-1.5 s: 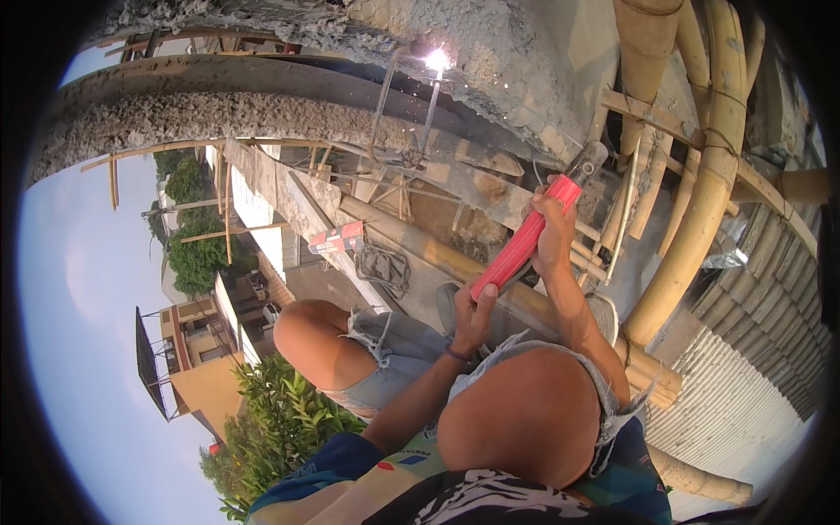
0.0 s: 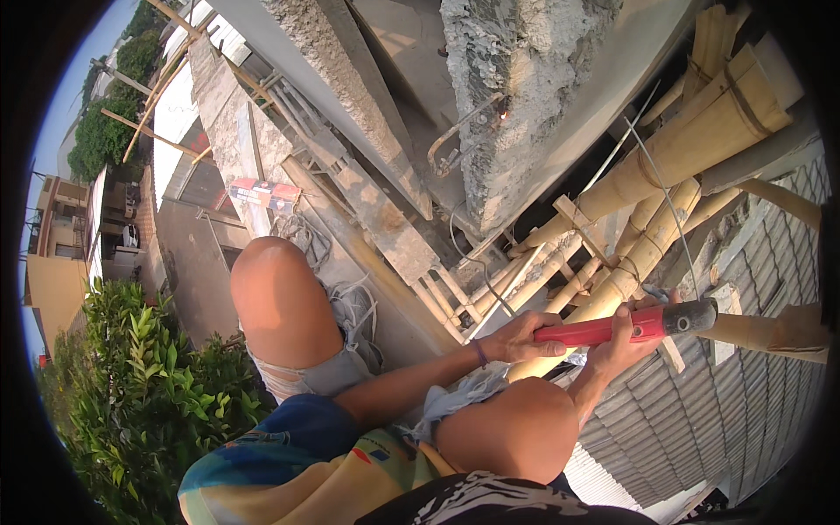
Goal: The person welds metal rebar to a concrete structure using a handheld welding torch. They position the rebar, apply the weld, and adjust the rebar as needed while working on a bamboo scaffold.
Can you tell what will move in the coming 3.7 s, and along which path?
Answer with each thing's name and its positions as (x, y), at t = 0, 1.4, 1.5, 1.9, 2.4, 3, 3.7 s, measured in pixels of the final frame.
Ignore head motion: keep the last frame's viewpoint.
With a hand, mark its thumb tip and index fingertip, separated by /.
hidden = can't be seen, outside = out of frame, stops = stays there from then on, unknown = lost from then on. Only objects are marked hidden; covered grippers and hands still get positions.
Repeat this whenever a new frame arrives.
red welding electrode holder: (627, 327) (579, 252) (580, 251) (577, 251) (576, 248) (577, 246) (597, 295)
left hand: (563, 352)/(557, 345) (524, 306)/(528, 316) (524, 308)/(527, 317) (524, 305)/(527, 316) (523, 304)/(526, 316) (523, 303)/(525, 316) (533, 330)/(519, 322)
right hand: (621, 306)/(670, 290) (547, 239)/(600, 220) (547, 238)/(602, 219) (547, 237)/(607, 216) (546, 236)/(608, 214) (546, 236)/(603, 212) (597, 289)/(628, 266)

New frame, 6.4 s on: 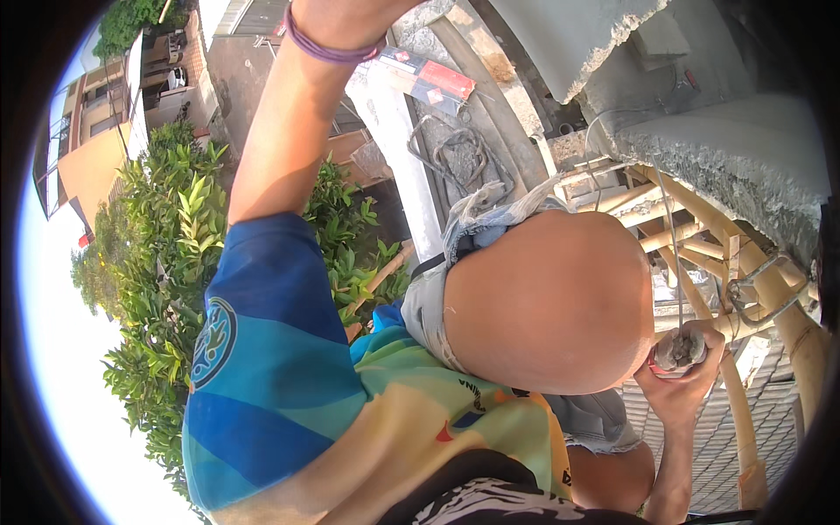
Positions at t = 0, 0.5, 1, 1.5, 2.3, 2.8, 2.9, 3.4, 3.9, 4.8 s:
red welding electrode holder: (677, 352) (679, 314) (692, 326) (689, 326) (691, 324) (676, 321) (676, 319) (678, 321) (677, 321) (683, 329)
long silver metal bar: (398, 151) (394, 134) (392, 144) (377, 117) (368, 106) (350, 73) (350, 69) (347, 70) (344, 56) (368, 16)
right hand: (642, 353)/(690, 333) (647, 327)/(684, 300) (650, 332)/(690, 313) stops

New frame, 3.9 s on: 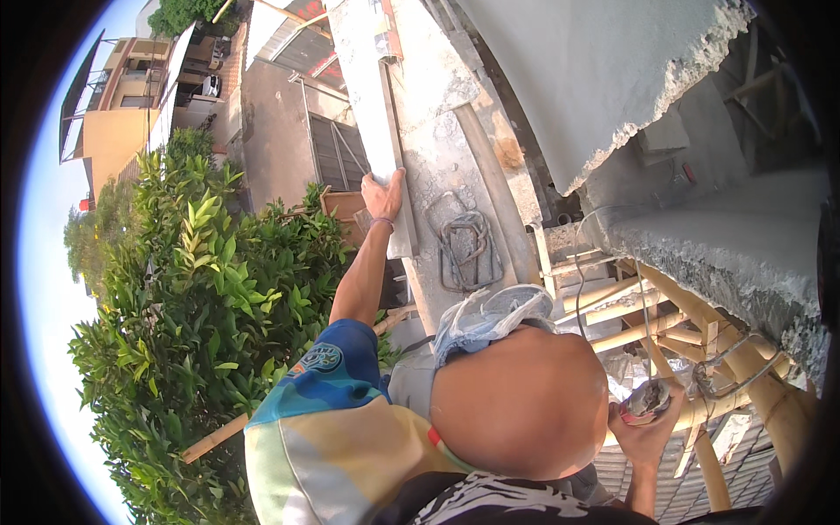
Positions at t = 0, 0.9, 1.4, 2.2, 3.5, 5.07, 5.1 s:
red welding electrode holder: (646, 402) (649, 408) (607, 405) (601, 407) (612, 349) (554, 313) (558, 313)
long silver metal bar: (375, 125) (401, 2) stops
left hand: (401, 173)/(368, 176) (451, 226)/(412, 224) (440, 233)/(418, 233) (427, 234)/(424, 229) (424, 86)/(425, 87) (549, 316)/(565, 313) (550, 317)/(565, 314)
right hand: (614, 410)/(654, 388) (615, 409)/(657, 391) (596, 421)/(630, 386) (592, 423)/(626, 392) (597, 362)/(631, 348) (551, 314)/(595, 306) (556, 312)/(599, 305)

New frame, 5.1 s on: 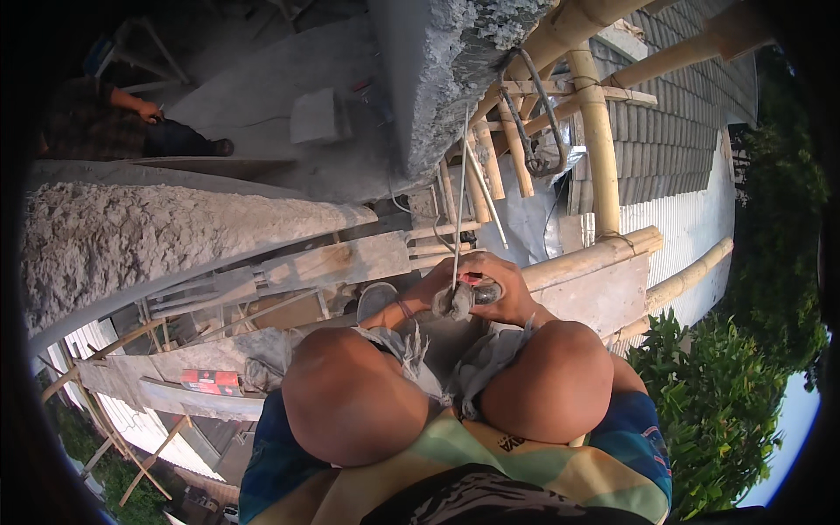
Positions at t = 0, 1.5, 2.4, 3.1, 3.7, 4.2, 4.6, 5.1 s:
red welding electrode holder: (469, 293) (481, 219) (478, 214) (478, 210) (478, 205) (477, 202) stops
left hand: (475, 292)/(476, 270) (498, 313)/(496, 256) stops
right hand: (464, 306)/(459, 269) (479, 235)/(488, 205) (478, 230)/(482, 200) (477, 225)/(481, 197) (477, 225)/(487, 193) stops

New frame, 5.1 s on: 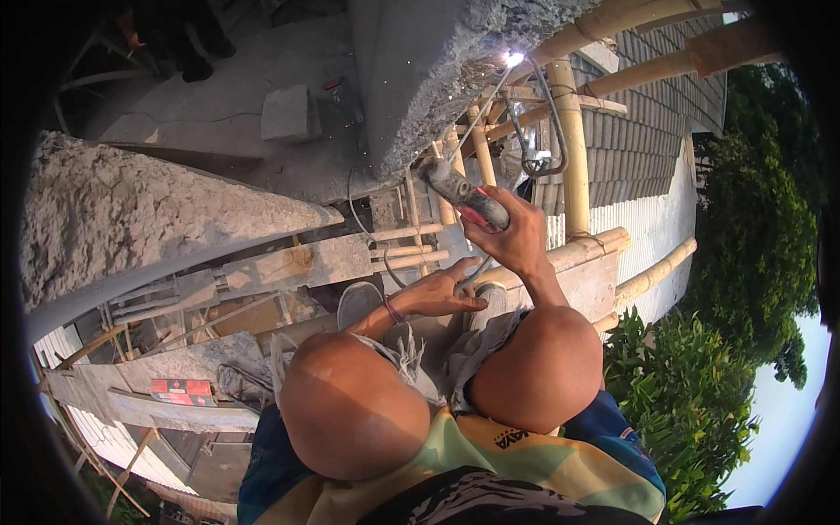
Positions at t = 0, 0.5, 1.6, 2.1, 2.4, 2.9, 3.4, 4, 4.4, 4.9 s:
red welding electrode holder: (470, 201) (471, 199) (472, 193) (473, 190) (473, 189) (474, 187) (474, 185) (474, 183) (474, 182) (470, 199)
right hand: (467, 221)/(480, 190) (467, 220)/(480, 187) (467, 213)/(480, 181) (468, 210)/(479, 182) (466, 208)/(479, 180) (468, 208)/(481, 176) (468, 204)/(480, 173) (471, 206)/(481, 172) (470, 204)/(481, 170) (464, 214)/(475, 182)

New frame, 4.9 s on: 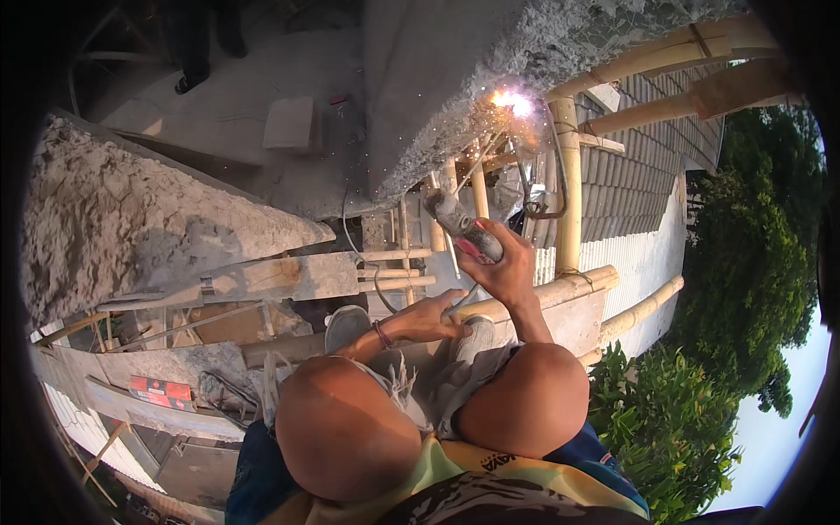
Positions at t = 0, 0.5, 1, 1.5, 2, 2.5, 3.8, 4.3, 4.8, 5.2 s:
red welding electrode holder: (469, 234) (474, 230) (478, 219) (479, 214) (480, 211) (481, 209) (482, 206) (468, 226) (477, 211) (481, 206)
left hand: (468, 335)/(461, 290) (471, 336)/(465, 295) (474, 334)/(467, 290) (475, 332)/(468, 289) (475, 332)/(466, 287) (475, 332)/(466, 287) (476, 331)/(466, 287) (472, 327)/(461, 283) (474, 319)/(463, 279) (477, 316)/(467, 276)
right hand: (461, 248)/(475, 218) (465, 247)/(482, 222) (468, 235)/(485, 210) (467, 235)/(488, 202) (466, 232)/(488, 200) (469, 229)/(486, 201) (467, 229)/(488, 195) (460, 241)/(473, 212) (462, 229)/(486, 201) (465, 223)/(488, 195)

